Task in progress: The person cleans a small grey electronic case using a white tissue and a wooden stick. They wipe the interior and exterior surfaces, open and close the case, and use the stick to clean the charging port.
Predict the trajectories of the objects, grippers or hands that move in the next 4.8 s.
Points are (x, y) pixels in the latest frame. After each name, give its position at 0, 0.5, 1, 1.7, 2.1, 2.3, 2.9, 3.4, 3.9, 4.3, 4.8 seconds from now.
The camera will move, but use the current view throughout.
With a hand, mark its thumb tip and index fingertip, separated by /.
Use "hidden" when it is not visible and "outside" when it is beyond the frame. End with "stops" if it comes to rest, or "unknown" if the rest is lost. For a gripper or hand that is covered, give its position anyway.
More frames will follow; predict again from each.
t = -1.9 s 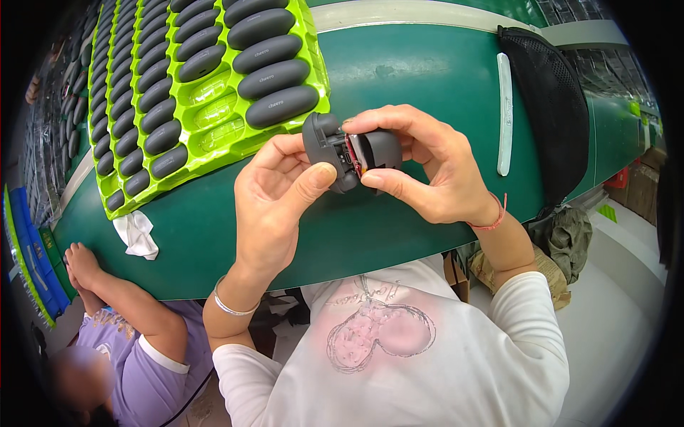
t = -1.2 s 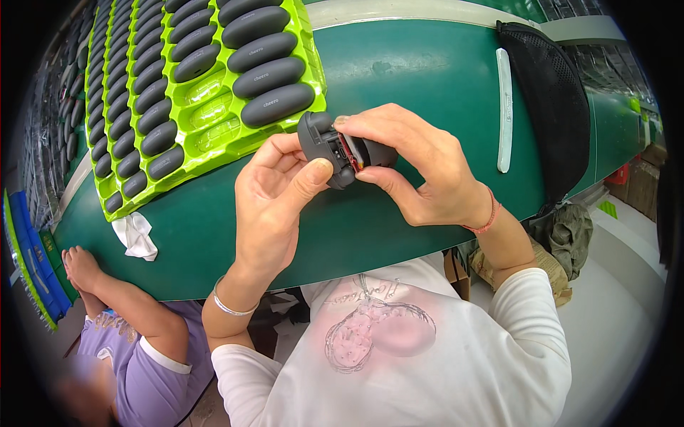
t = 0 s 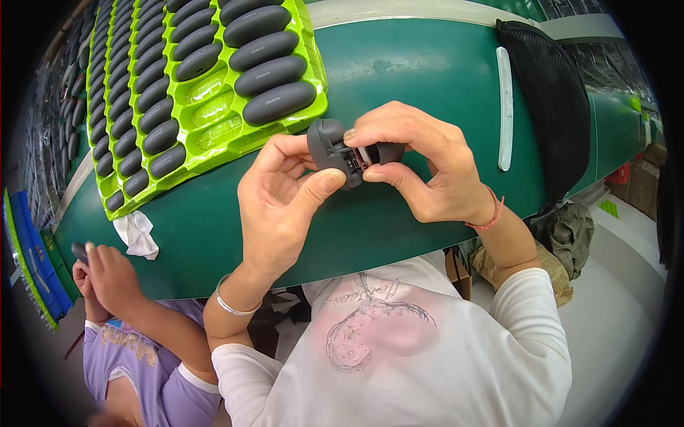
dark grey oval earbud charging case: (351, 153) (345, 140) (345, 139) (348, 141) (350, 142) (347, 143) stops
right hand: (371, 170)/(352, 136) (374, 142)/(354, 85) (367, 155)/(350, 98) (365, 159)/(352, 102) (366, 159)/(354, 102) (364, 162)/(354, 104) (361, 161)/(352, 100) (357, 157)/(349, 101) (358, 155)/(347, 98) (357, 162)/(344, 98) (357, 166)/(342, 101)

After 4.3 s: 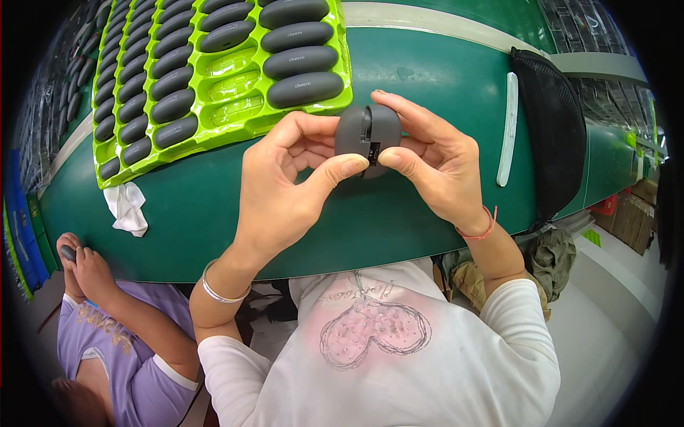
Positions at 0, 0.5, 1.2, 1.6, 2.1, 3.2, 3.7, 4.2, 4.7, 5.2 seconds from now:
dark grey oval earbud charging case: (368, 138) (371, 137) (378, 131) (380, 150) (380, 154) (388, 181) (380, 166) (379, 163) (380, 161) (379, 173)
left hand: (358, 163)/(345, 130) (361, 165)/(347, 127) (381, 169)/(370, 96) (372, 178)/(365, 115) (372, 185)/(366, 120) (383, 203)/(377, 140) (377, 191)/(367, 131) (373, 190)/(362, 131) (369, 186)/(366, 126) (365, 187)/(367, 141)
right hand: (382, 158)/(377, 95) (381, 161)/(377, 97) (398, 139)/(384, 90) (394, 179)/(386, 100) (387, 195)/(388, 116) (391, 230)/(399, 133) (388, 212)/(385, 128) (384, 201)/(381, 126) (384, 197)/(384, 122) (376, 209)/(381, 140)

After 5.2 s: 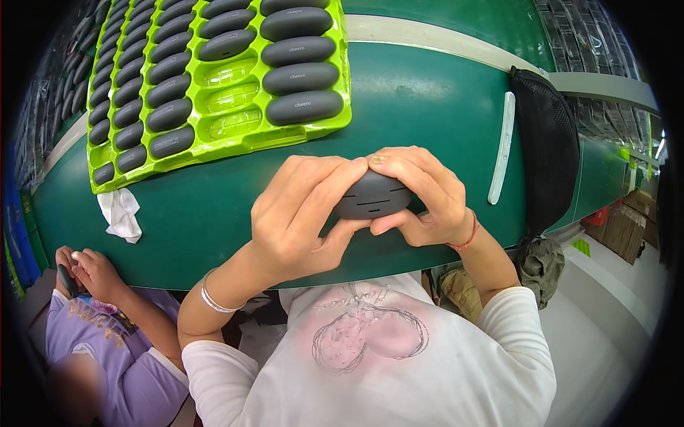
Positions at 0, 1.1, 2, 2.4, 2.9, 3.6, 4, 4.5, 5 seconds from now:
dark grey oval earbud charging case: (373, 194) (364, 193) (365, 182) (358, 191) (359, 191) (356, 191) (358, 199) (366, 150) (357, 155)
left hand: (358, 205)/(363, 165) (384, 210)/(365, 159) (330, 165)/(338, 150) (314, 150)/(340, 156) (323, 148)/(348, 155) (319, 156)/(341, 139) (324, 189)/(335, 145) (331, 161)/(344, 142) (330, 156)/(346, 141)
right hand: (369, 228)/(376, 163) (391, 184)/(364, 138) (372, 207)/(352, 169) (369, 222)/(363, 190) (357, 229)/(369, 189) (400, 177)/(345, 188) (402, 191)/(341, 187) (395, 168)/(370, 139) (382, 165)/(361, 145)

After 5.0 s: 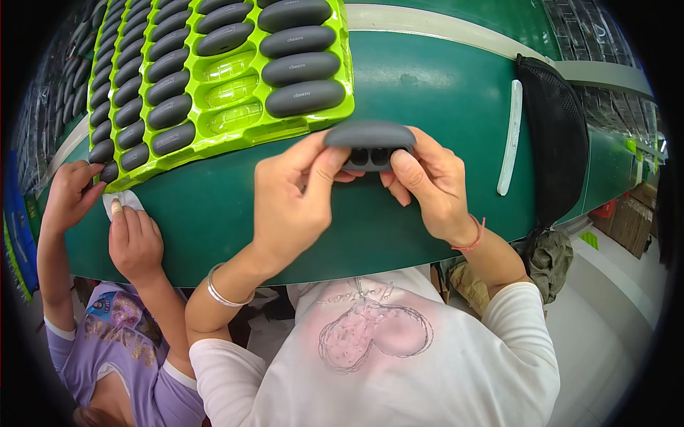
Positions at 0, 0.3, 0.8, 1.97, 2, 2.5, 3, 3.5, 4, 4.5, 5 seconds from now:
dark grey oval earbud charging case: (369, 146) (375, 149) (379, 147) (388, 146) (388, 147) (395, 164) (401, 165) (394, 171) (395, 181) (393, 181) (381, 192)
left hand: (341, 147)/(357, 132) (340, 150)/(365, 143) (355, 158)/(368, 137) (380, 192)/(350, 127) (381, 188)/(344, 116) (377, 186)/(346, 105) (391, 243)/(343, 113) (394, 224)/(374, 148) (397, 219)/(380, 153) (380, 191)/(370, 147) (323, 175)/(368, 146)
right hand: (395, 156)/(372, 136) (447, 154)/(376, 138) (410, 149)/(377, 134) (411, 175)/(388, 152) (410, 177)/(390, 153) (387, 189)/(398, 152) (425, 173)/(390, 154) (427, 157)/(383, 168) (409, 190)/(380, 168) (391, 212)/(386, 169) (400, 220)/(377, 186)

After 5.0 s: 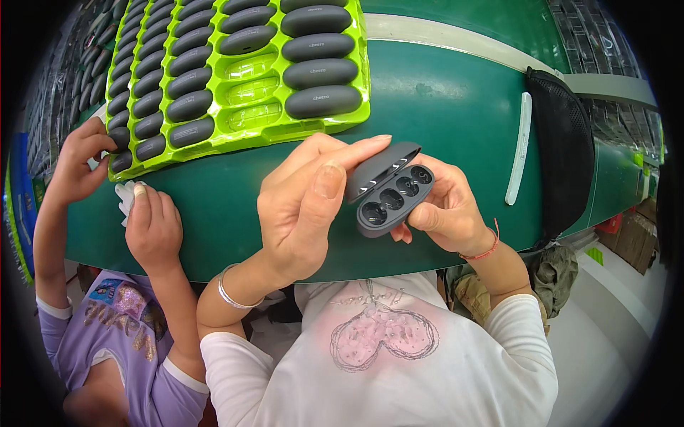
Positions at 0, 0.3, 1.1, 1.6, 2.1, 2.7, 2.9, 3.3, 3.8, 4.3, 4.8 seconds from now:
dark grey oval earbud charging case: (389, 189) (397, 196) (399, 170) (422, 156) (428, 129) (432, 132) (438, 136) (412, 143) (266, 114) stops
left hand: (335, 167)/(379, 144) (377, 190)/(394, 150) (385, 184)/(386, 145) (371, 157)/(374, 127) (421, 214)/(429, 202) (420, 203)/(420, 195) (422, 216)/(399, 213) (431, 218)/(408, 215) (441, 223)/(430, 211) (449, 220)/(437, 208) (427, 238)/(417, 227)
right hand: (407, 218)/(385, 185) (413, 205)/(386, 187) (415, 188)/(405, 148) (431, 166)/(421, 133) (431, 140)/(428, 111) (438, 141)/(436, 108) (444, 146)/(441, 114) (412, 161)/(415, 121) (279, 123)/(256, 99) (282, 175)/(246, 139) (331, 271)/(278, 237)

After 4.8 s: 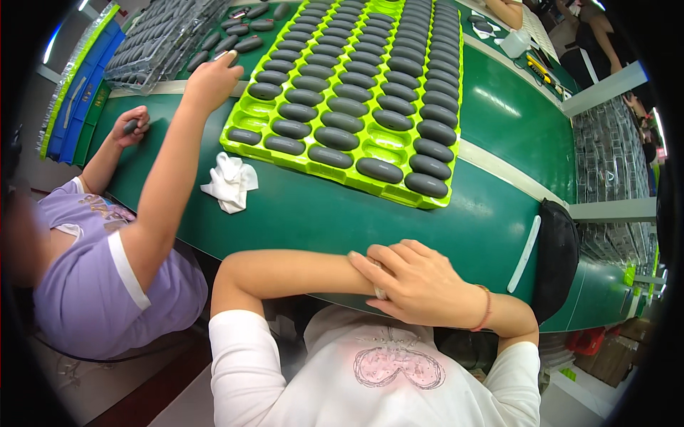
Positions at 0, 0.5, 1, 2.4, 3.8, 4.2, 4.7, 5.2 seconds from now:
dark grey oval earbud charging case: hidden hidden (234, 31) (458, 234) stops
left hand: (441, 302)/(435, 294) (348, 74)/(351, 71) (243, 50)/(250, 35) (452, 245)/(455, 203) (445, 240)/(444, 214) (445, 244)/(439, 222) (445, 252)/(438, 227) (445, 253)/(436, 230)
right hand: (377, 300)/(359, 256) (421, 252)/(416, 242) (413, 246)/(410, 239) (480, 235)/(460, 220) (458, 255)/(469, 235) (459, 253)/(466, 230) (458, 255)/(469, 232) (454, 258)/(464, 231)

